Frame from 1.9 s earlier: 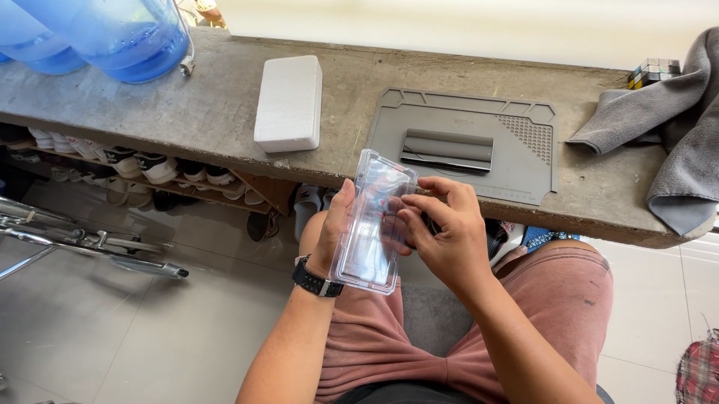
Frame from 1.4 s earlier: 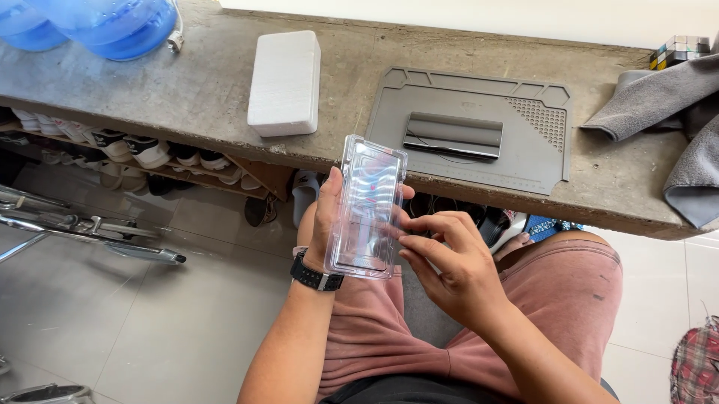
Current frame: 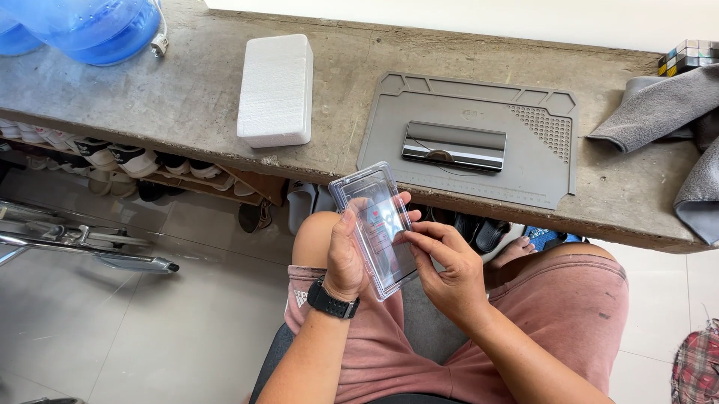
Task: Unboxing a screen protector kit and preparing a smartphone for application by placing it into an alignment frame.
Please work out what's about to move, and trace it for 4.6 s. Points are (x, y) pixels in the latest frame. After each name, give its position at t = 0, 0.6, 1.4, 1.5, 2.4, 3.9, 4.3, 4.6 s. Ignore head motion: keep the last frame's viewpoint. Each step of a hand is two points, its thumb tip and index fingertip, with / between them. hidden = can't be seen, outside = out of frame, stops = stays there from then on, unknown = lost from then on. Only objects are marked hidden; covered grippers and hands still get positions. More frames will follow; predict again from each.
clear plastic screen protector alignment frame: (379, 230) (377, 232) (376, 234) (375, 233) (392, 247) (393, 250) (393, 243) (395, 229)
left hand: (351, 212)/(373, 206) (352, 213)/(380, 191) (346, 210)/(378, 200) (346, 209)/(377, 202) (371, 213)/(393, 218) (378, 217)/(402, 221) (391, 225)/(406, 218) (400, 237)/(400, 202)
right hand: (412, 243)/(405, 232) (412, 244)/(403, 232) (409, 244)/(401, 233) (409, 244)/(401, 234) (403, 185)/(390, 177) (396, 193)/(392, 193) (407, 197)/(401, 198) (416, 205)/(408, 208)

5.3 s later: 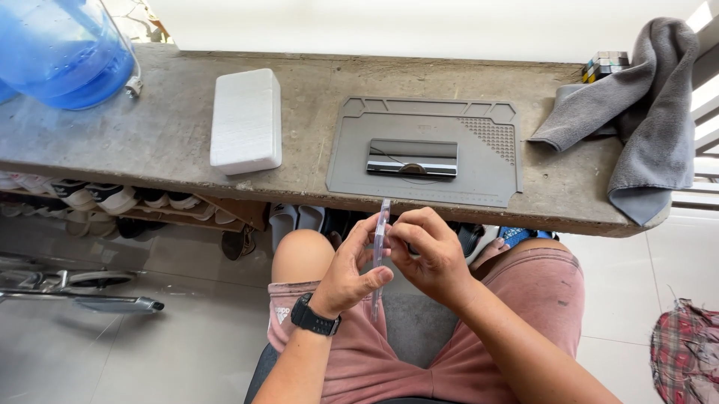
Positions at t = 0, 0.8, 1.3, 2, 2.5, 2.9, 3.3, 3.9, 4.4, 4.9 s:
clear plastic screen protector alignment frame: (380, 252) (375, 241) (365, 247) (346, 235) (347, 229) (345, 231) (347, 230) (341, 218) (331, 207) (321, 194)
clear backing film: hidden hidden (374, 242) (370, 242) (355, 243) (358, 234) (362, 233) (366, 228) (367, 231) (376, 227)
left hand: (394, 275)/(386, 212) (382, 259)/(385, 212) (364, 253)/(384, 219) (345, 254)/(357, 194) (311, 222)/(360, 188) (310, 215)/(354, 186) (313, 217)/(355, 185) (321, 219)/(345, 174) (320, 210)/(342, 172) (312, 195)/(325, 151)
right hand: (394, 233)/(387, 237) (392, 231)/(387, 231) (389, 241)/(387, 239) (400, 258)/(392, 261) (379, 257)/(370, 262) (384, 249)/(376, 253) (386, 250)/(381, 251) (401, 246)/(395, 246) (410, 251)/(403, 252) (425, 250)/(419, 250)

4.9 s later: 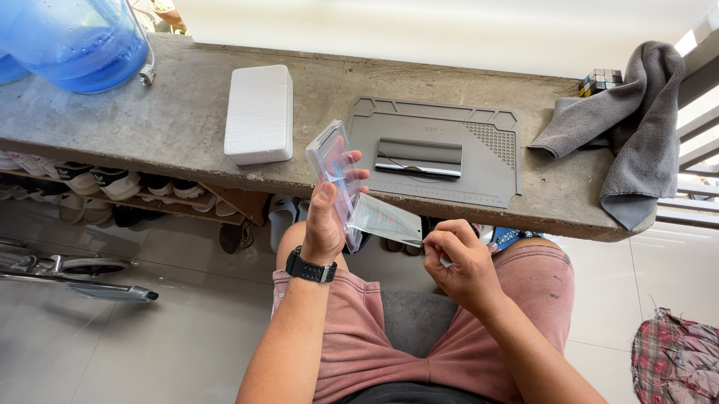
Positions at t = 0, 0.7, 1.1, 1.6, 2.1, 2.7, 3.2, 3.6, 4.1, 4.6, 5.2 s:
clear plastic screen protector alignment frame: (336, 185) (339, 172) (332, 173) (341, 183) (334, 179) (324, 178) (324, 175) (334, 173) (369, 167) (406, 158) (431, 159)
clear backing film: (385, 220) (413, 221) (417, 217) (378, 229) (383, 231) (389, 234) (409, 230) (530, 217) (624, 166) (630, 169) (630, 169)
left hand: (329, 184)/(341, 145) (327, 170)/(342, 133) (313, 170)/(333, 134) (323, 189)/(353, 138) (313, 186)/(339, 134) (306, 185)/(330, 133) (306, 186)/(329, 131) (325, 186)/(340, 132) (374, 186)/(369, 131) (417, 194)/(411, 111) (438, 197)/(457, 116)
right hand: (431, 243)/(426, 243) (469, 242)/(466, 242) (478, 240)/(474, 238) (421, 229)/(409, 215) (424, 238)/(418, 230) (432, 233)/(429, 227) (452, 227)/(451, 221) (559, 202)/(557, 191) outside/(717, 162) (593, 139)/(625, 106) (460, 200)/(485, 110)

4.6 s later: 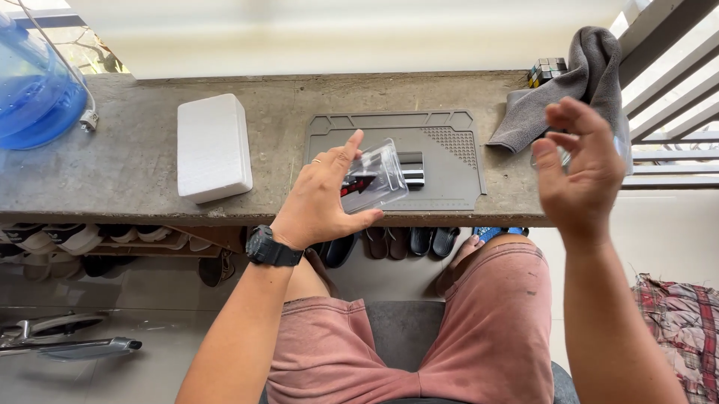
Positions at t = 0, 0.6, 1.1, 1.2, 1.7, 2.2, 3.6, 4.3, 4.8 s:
clear plastic screen protector alignment frame: (362, 180) (390, 174) (404, 162) (406, 159) (391, 160) (387, 165) stops
left hand: (380, 214)/(360, 132) (404, 210)/(409, 127) (413, 199)/(427, 112) (405, 198)/(419, 109) (345, 194)/(354, 114) (341, 200)/(348, 125) stops
right hand: (542, 139)/(566, 104) (424, 212)/(435, 120) (433, 196)/(439, 108) (432, 193)/(441, 104) (424, 191)/(428, 113) (419, 194)/(421, 120) (416, 198)/(416, 123) stops

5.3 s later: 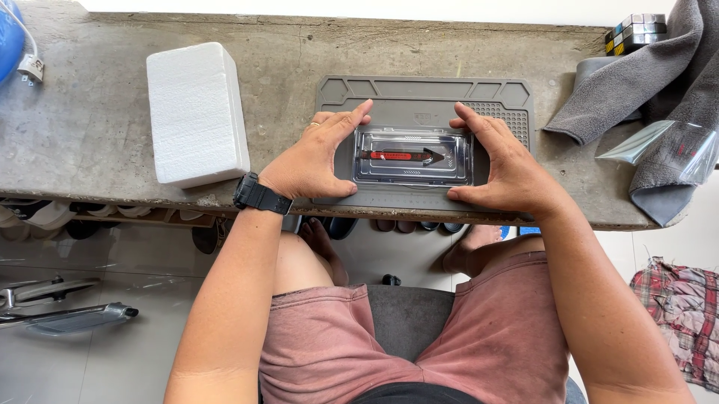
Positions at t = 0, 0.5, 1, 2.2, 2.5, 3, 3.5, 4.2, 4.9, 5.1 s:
left hand: (355, 196)/(368, 105) (360, 197)/(367, 104) (359, 194)/(370, 111) (404, 197)/(405, 169) (402, 199)/(403, 169) (410, 194)/(398, 142) (408, 178)/(392, 128) (390, 181)/(378, 125) (402, 189)/(380, 141) (401, 170)/(394, 134)
right hand: (449, 198)/(459, 107) (447, 202)/(457, 106) (446, 204)/(453, 109) (436, 193)/(437, 170) (437, 194)/(435, 170) (434, 176)/(433, 152) (430, 171)/(432, 130) (443, 186)/(448, 139) (437, 174)/(436, 149) (461, 145)/(459, 140)

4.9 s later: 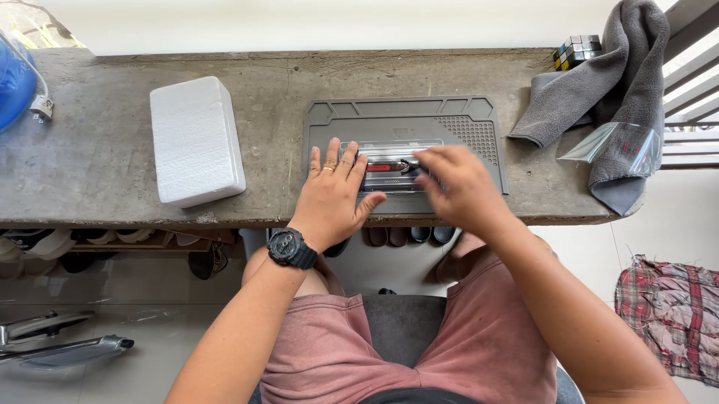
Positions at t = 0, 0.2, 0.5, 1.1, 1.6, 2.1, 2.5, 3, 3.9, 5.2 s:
left hand: (386, 198)/(364, 157) (384, 181)/(376, 149) (391, 183)/(377, 142) (389, 183)/(372, 142) (389, 183)/(372, 142) (389, 183)/(373, 142) (388, 183)/(373, 143) (386, 184)/(373, 141) (384, 186)/(384, 147) (386, 188)/(383, 146)
right hand: (416, 182)/(414, 160) (437, 156)/(434, 151) (435, 163)/(433, 165) (420, 161)/(432, 172) (419, 159)/(426, 165) (421, 165)/(421, 164) (434, 152)/(436, 159) (420, 161)/(426, 164) (418, 161)/(417, 160) (424, 158)/(431, 173)

